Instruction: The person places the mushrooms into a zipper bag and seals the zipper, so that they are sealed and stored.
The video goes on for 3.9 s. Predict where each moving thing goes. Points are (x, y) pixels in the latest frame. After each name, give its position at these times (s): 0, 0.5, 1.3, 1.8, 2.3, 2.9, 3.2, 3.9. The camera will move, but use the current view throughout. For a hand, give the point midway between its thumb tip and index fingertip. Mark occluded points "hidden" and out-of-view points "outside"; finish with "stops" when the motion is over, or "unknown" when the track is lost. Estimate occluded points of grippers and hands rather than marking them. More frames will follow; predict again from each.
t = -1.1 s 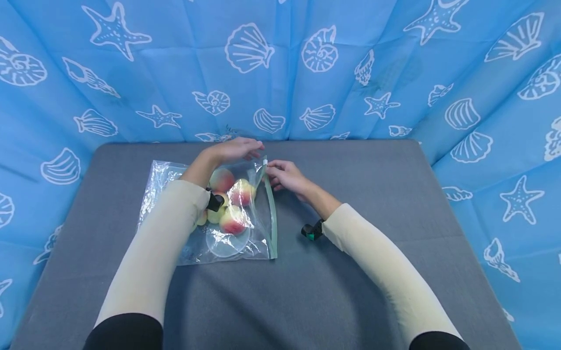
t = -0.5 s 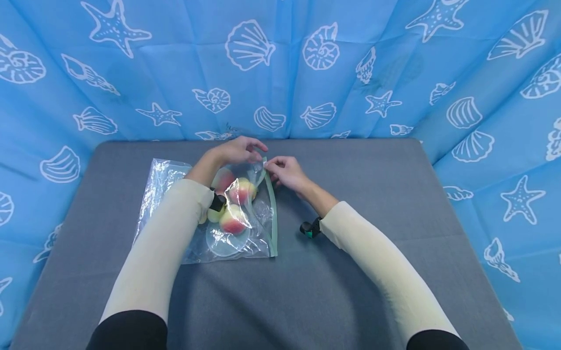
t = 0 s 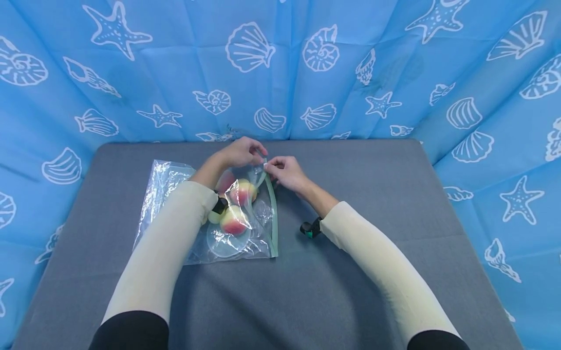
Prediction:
right hand: (270, 167) (270, 168) (271, 168) (271, 170) (271, 177) (272, 189) (273, 193) (273, 200)

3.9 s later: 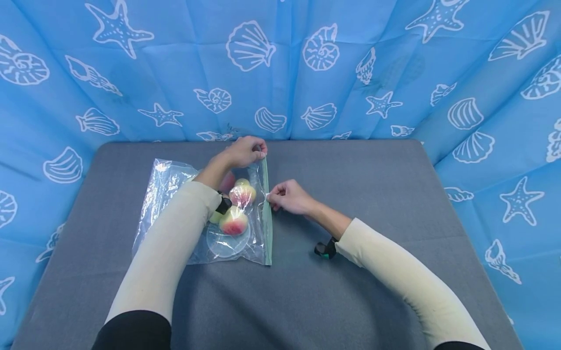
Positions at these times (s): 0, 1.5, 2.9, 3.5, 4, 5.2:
right hand: (273, 199) (274, 216) (276, 237) (277, 246) (279, 252) (278, 261)

